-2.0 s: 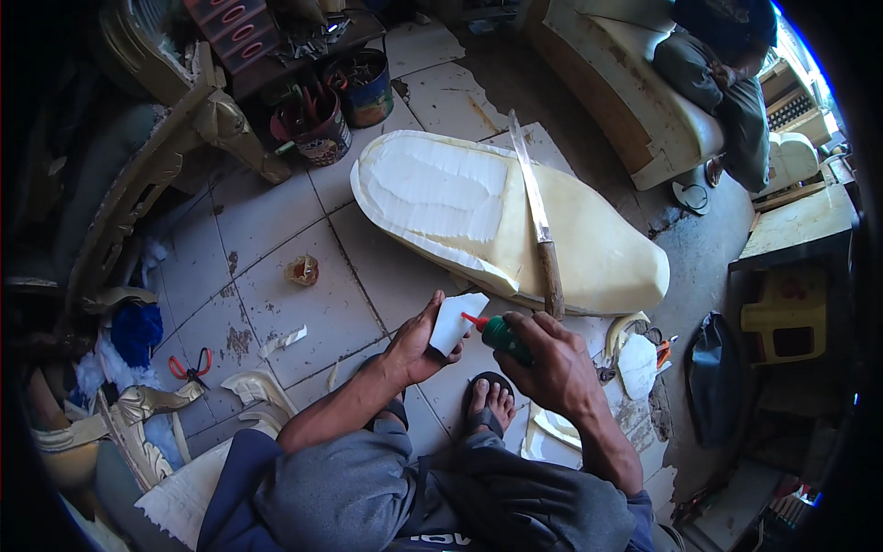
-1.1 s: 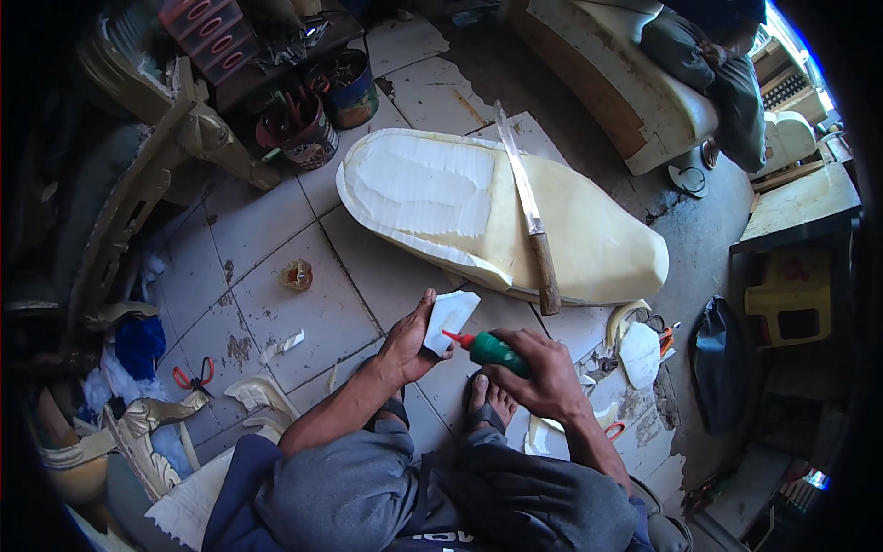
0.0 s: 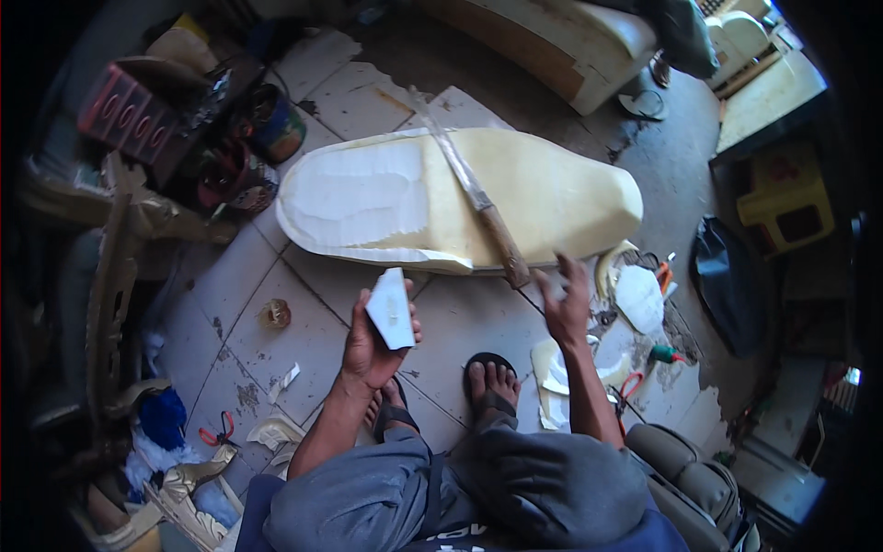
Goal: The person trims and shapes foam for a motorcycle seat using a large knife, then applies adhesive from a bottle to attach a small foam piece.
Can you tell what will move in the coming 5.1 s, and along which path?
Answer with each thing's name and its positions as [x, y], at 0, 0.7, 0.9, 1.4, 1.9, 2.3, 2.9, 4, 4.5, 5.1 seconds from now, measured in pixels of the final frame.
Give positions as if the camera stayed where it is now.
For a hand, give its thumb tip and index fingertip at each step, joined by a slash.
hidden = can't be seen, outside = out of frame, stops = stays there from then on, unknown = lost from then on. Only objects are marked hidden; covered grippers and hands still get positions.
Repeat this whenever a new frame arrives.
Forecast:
long knife with wooden handle: [476, 193] [328, 311] [363, 303] [307, 269] [479, 241] [469, 218] [604, 159] [488, 287] [493, 277] [489, 286]
small white angular block: [390, 309] [385, 304] [348, 308] [361, 296] [304, 306] [247, 357] [259, 412] stops
left hand: [356, 289]/[406, 283] [353, 282]/[397, 283] [317, 287]/[359, 279] [325, 268]/[372, 265] [280, 278]/[320, 272] [228, 342]/[255, 328] [338, 330]/[317, 316] [442, 254]/[414, 193] [459, 245]/[419, 188] [430, 240]/[403, 189]
right hand: [548, 278]/[564, 259] [434, 320]/[437, 308] [486, 311]/[486, 307] [400, 318]/[415, 339] [525, 304]/[530, 330] [522, 278]/[528, 279] [614, 218]/[628, 211] [494, 349]/[495, 355] [504, 347]/[503, 352] [491, 336]/[490, 337]

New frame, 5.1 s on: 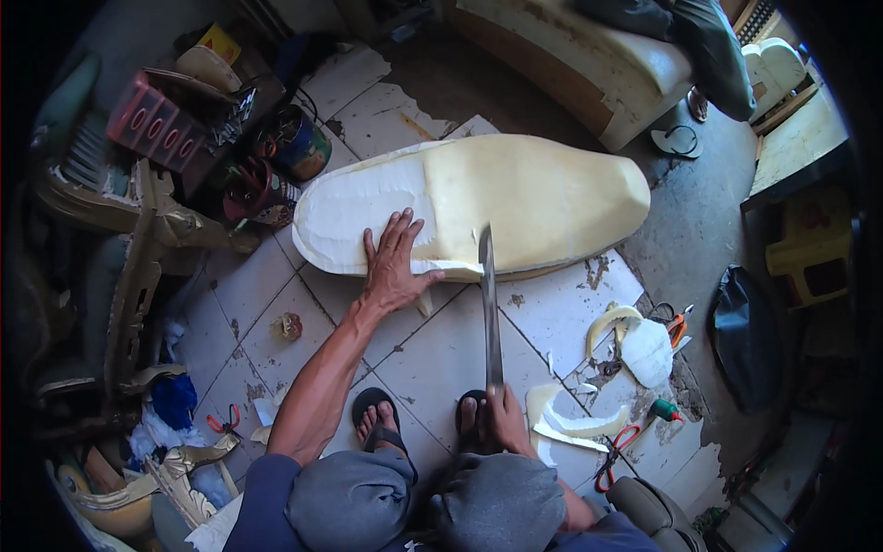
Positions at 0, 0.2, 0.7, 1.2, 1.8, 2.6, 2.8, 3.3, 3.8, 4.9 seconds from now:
foam motorcycle seat: [469, 207] [469, 207] [469, 207] [469, 207] [461, 234] [509, 202] [512, 200] [505, 199] [504, 201] [497, 225]
long knife with wooden handle: [493, 324] [479, 271] [459, 304] [444, 216] [546, 223] [681, 298] [623, 179] [664, 319] [570, 273] [652, 348]
thin foam sliver: hidden hidden hidden [394, 226] [333, 218] stops
short foam offcut: hidden hidden hidden hidden [436, 302] [436, 302] [587, 204] [614, 357] [607, 377] hidden
left hand: [438, 274]/[417, 221] [431, 271]/[414, 222] [415, 262]/[409, 221] [374, 238]/[370, 204] [388, 328]/[369, 318] [498, 283]/[492, 255] [489, 285]/[491, 254] [383, 188]/[364, 172] [379, 158]/[343, 150] [452, 228]/[445, 188]
right hand: [488, 373]/[490, 371] [479, 328]/[476, 343] [459, 348]/[455, 356] [451, 275]/[445, 287] [535, 273]/[542, 262] [602, 321]/[611, 324] [596, 236]/[609, 229] [613, 374]/[623, 364] [551, 354]/[565, 335] [601, 372]/[630, 367]

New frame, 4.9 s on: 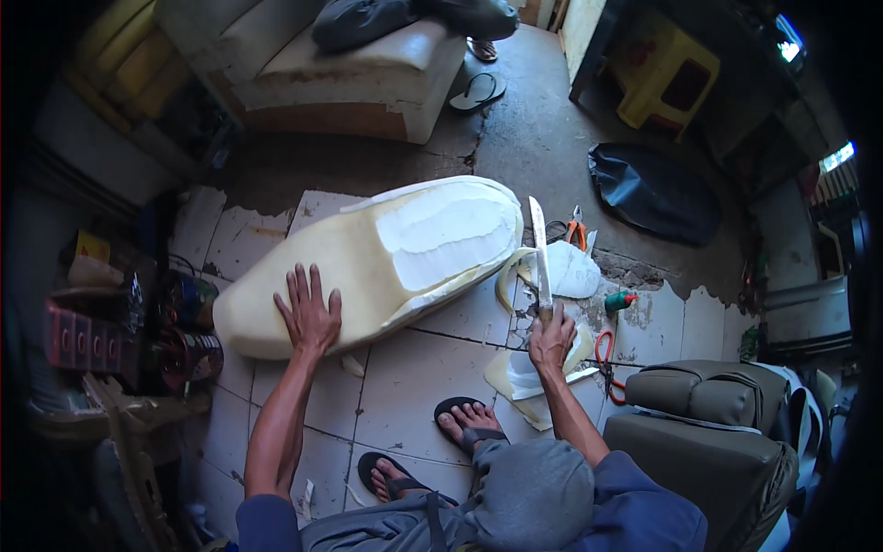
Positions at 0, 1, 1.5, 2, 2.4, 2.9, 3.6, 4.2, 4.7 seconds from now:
foam motorcycle seat: [370, 268] [381, 272] [412, 296] [429, 285] [422, 291] [339, 291] [335, 291] [347, 273] [347, 273]
long knife with wooden handle: [542, 269] [560, 180] [560, 180] [560, 180] [560, 180] [560, 180] [537, 298] [469, 229] [268, 355]
left hand: [334, 294]/[310, 267] [339, 230]/[325, 235] [358, 199]/[366, 226] [387, 205]/[391, 229] [379, 212]/[385, 238] [279, 221]/[277, 226] [364, 320]/[347, 287] [432, 382]/[435, 356] [375, 391]/[349, 373]
right hand: [538, 318]/[560, 296] [504, 229]/[506, 233] [501, 174]/[494, 196] [496, 211]/[511, 217] [488, 235]/[508, 238] [402, 227]/[421, 221] [542, 335]/[554, 328] [505, 327]/[509, 291] [354, 374]/[344, 338]

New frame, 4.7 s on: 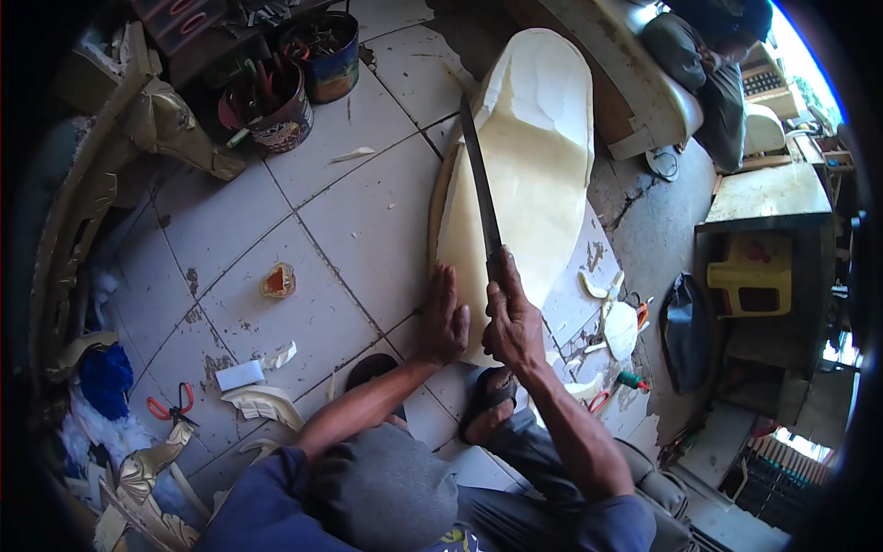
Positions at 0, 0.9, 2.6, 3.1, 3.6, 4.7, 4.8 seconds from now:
long knife with wooden handle: [486, 207] [455, 185] [463, 166] [457, 174] [460, 224] [465, 270] [458, 260]
left hand: [461, 307]/[445, 270] [450, 333]/[435, 298] [449, 335]/[433, 301] [450, 337]/[432, 304] [449, 334]/[431, 300] [424, 276]/[403, 245] [431, 243]/[409, 214]
right hand: [493, 285]/[507, 246] [479, 271]/[488, 235] [484, 235]/[492, 201] [485, 265]/[491, 229] [492, 301]/[493, 268] [502, 349]/[501, 311] [496, 344]/[495, 306]

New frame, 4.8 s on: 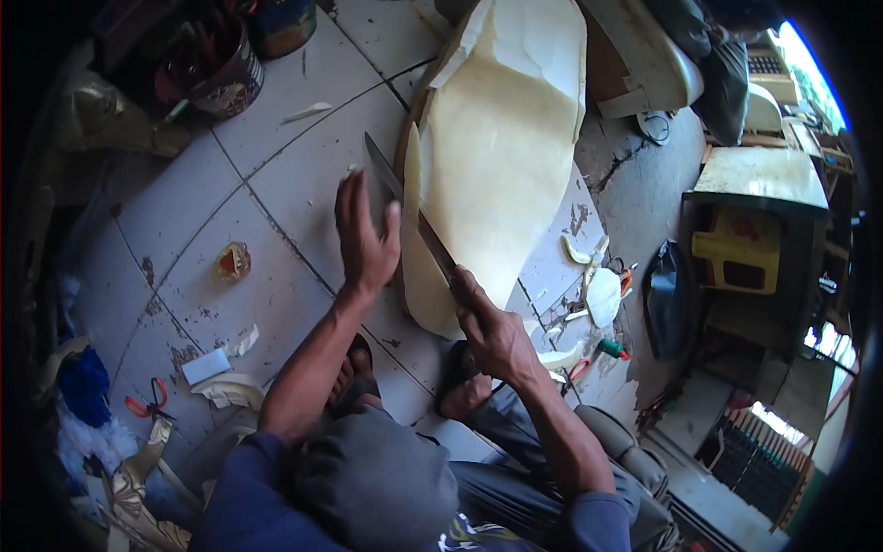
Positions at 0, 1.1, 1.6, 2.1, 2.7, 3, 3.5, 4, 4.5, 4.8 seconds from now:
foam motorcycle seat: [497, 155] [497, 155] [502, 128] [506, 130] [453, 87] [443, 82] stops
long knife with wooden handle: [428, 232] [533, 301] [501, 260] [499, 254] [470, 267] [374, 288] [333, 175] [333, 167] [332, 168] [324, 168]
long curved foam strip: [413, 177] [245, 139] [240, 127] stops
left hand: [398, 208]/[372, 176] [352, 181]/[307, 143] [445, 235]/[437, 189] [450, 246]/[444, 202] [324, 181]/[337, 142] [338, 150]/[319, 128] [348, 170]/[328, 137] [348, 171]/[326, 142] [358, 167]/[332, 142] [360, 166]/[330, 141]
right hand: [472, 322]/[471, 278] [515, 409]/[538, 373] [481, 376]/[503, 339] [480, 361]/[506, 330] [470, 377]/[486, 343] [442, 382]/[434, 343] [382, 271]/[379, 220] [381, 264]/[377, 215] [383, 265]/[377, 214] [380, 268]/[370, 219]

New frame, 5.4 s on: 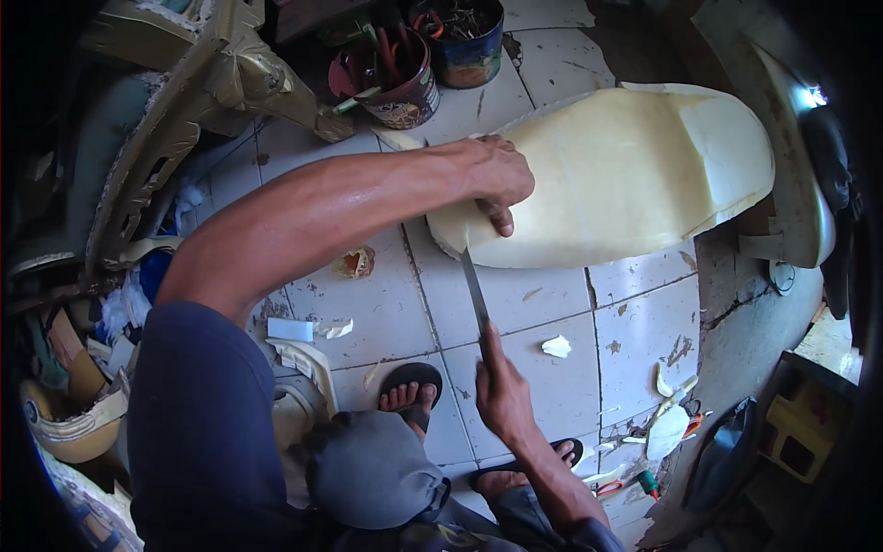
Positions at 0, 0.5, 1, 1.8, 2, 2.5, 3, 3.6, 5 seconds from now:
foam motorcycle seat: [607, 175] [607, 175] [607, 175] [632, 208] [639, 219] [636, 228] stops
long knife with wooden handle: [472, 276] [465, 278] [454, 273] [506, 370] [512, 376] [540, 331] [535, 313] [540, 290] [475, 343]
left hand: [507, 235]/[484, 196] [510, 232]/[487, 193] [509, 232]/[490, 190] [573, 307]/[549, 267] [586, 327]/[561, 286] [586, 333]/[571, 284] [583, 332]/[578, 285] [585, 332]/[572, 286] [588, 331]/[566, 284]
right hand: [483, 362]/[493, 317] [472, 355]/[483, 314] [459, 339]/[467, 301] [485, 482]/[508, 450] [481, 455]/[516, 421] [495, 421]/[533, 390] [485, 407]/[524, 375] [493, 383]/[529, 349] [450, 401]/[477, 368]

